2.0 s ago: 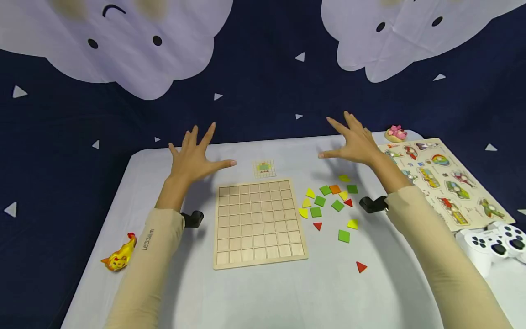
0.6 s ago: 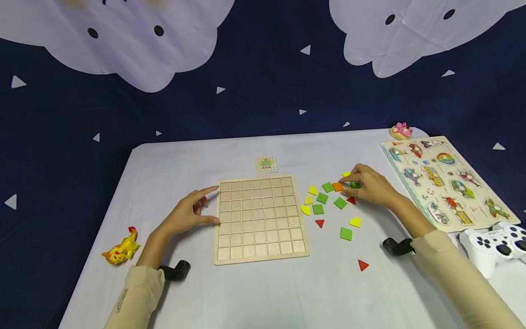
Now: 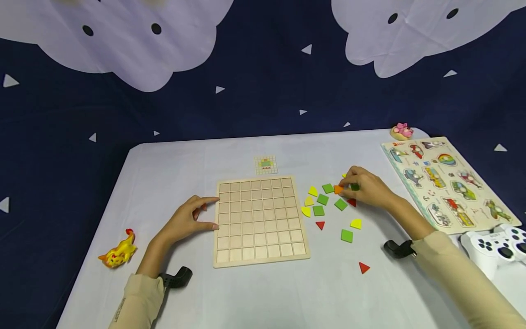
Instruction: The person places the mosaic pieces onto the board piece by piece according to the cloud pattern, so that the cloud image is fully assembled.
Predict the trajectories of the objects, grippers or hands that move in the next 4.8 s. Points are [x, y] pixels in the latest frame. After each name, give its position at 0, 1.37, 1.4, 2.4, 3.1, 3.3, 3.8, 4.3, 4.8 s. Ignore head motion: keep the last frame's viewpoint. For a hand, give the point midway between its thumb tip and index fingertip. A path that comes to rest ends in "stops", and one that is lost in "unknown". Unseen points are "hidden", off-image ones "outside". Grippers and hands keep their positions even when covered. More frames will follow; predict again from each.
orange square tile: [338, 189] [281, 190] [279, 190] [255, 195] stops
right hand: [341, 191] [283, 192] [282, 192] [257, 197] [293, 192] [309, 192] [314, 194] [312, 190] [314, 189]

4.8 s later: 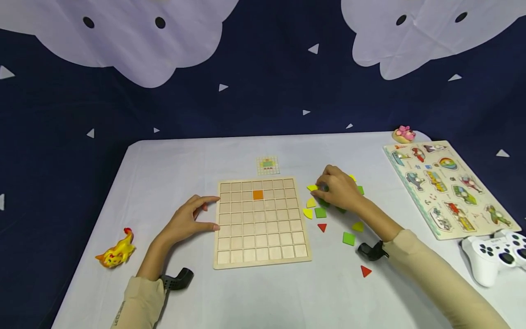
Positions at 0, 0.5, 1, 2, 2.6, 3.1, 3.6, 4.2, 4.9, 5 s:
yellow quarter-circle tile: [312, 187] [308, 189] [281, 190] [246, 197] stops
yellow quarter-circle tile: [311, 203] [311, 203] [311, 203] [311, 203] [311, 203] [311, 203] [310, 202] [290, 195] [240, 201] [237, 203]
right hand: [316, 191] [312, 191] [286, 191] [248, 197] [272, 191] [309, 202] [313, 204] [295, 198] [244, 202] [241, 204]

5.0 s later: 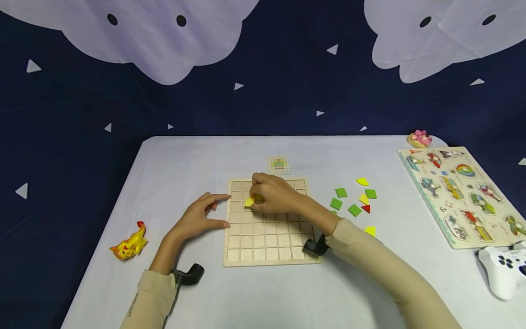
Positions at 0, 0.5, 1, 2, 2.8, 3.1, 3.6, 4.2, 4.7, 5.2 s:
yellow quarter-circle tile: hidden hidden hidden [318, 214] [319, 210] [299, 210] [258, 213] [247, 215] stops
right hand: [253, 203] [249, 206] [256, 204] [323, 218] [323, 215] [304, 213] [262, 216] [251, 219] stops

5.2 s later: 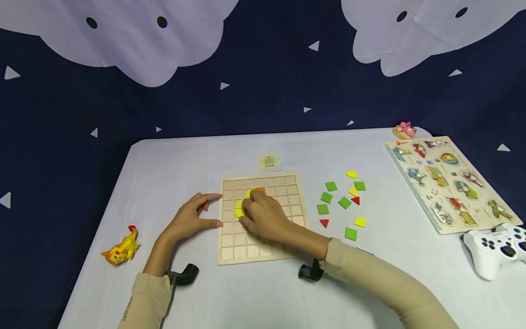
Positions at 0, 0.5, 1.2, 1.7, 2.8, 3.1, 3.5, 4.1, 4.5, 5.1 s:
yellow quarter-circle tile: [352, 174] [352, 174] [352, 174] [352, 173] [348, 171] [340, 171] [308, 179] [276, 189] [269, 191] [270, 192]
right hand: [244, 215] [288, 197] [353, 174] [351, 174] [351, 173] [341, 174] [309, 183] [276, 193] [271, 193] [275, 190]

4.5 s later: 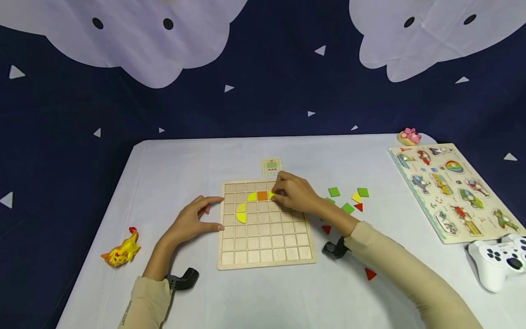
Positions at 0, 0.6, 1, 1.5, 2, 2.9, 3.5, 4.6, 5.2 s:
yellow quarter-circle tile: [357, 197] [357, 197] [356, 196] [356, 195] [353, 194] [330, 192] [292, 201] [285, 204] [285, 204]
right hand: [273, 197] [277, 194] [325, 187] [359, 198] [355, 198] [331, 194] [292, 204] [310, 200] [364, 226]

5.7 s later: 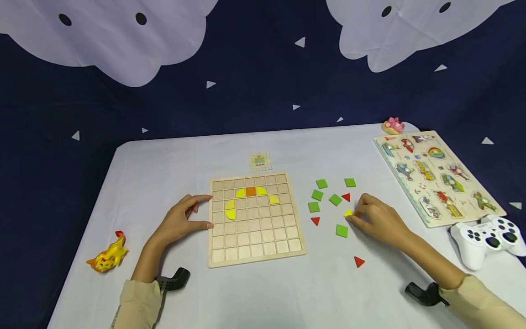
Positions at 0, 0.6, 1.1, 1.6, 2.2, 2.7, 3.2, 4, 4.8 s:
yellow quarter-circle tile: [348, 214] [347, 216] [346, 215] [321, 213] [276, 212] stops
green square tile: [317, 196] [317, 196] [317, 196] [317, 196] [317, 196] [317, 196] [317, 196] [316, 193] [297, 193]
right hand: [354, 222] [348, 219] [345, 220] [321, 215] [276, 215] [272, 213] [272, 213] [316, 196] [301, 197]

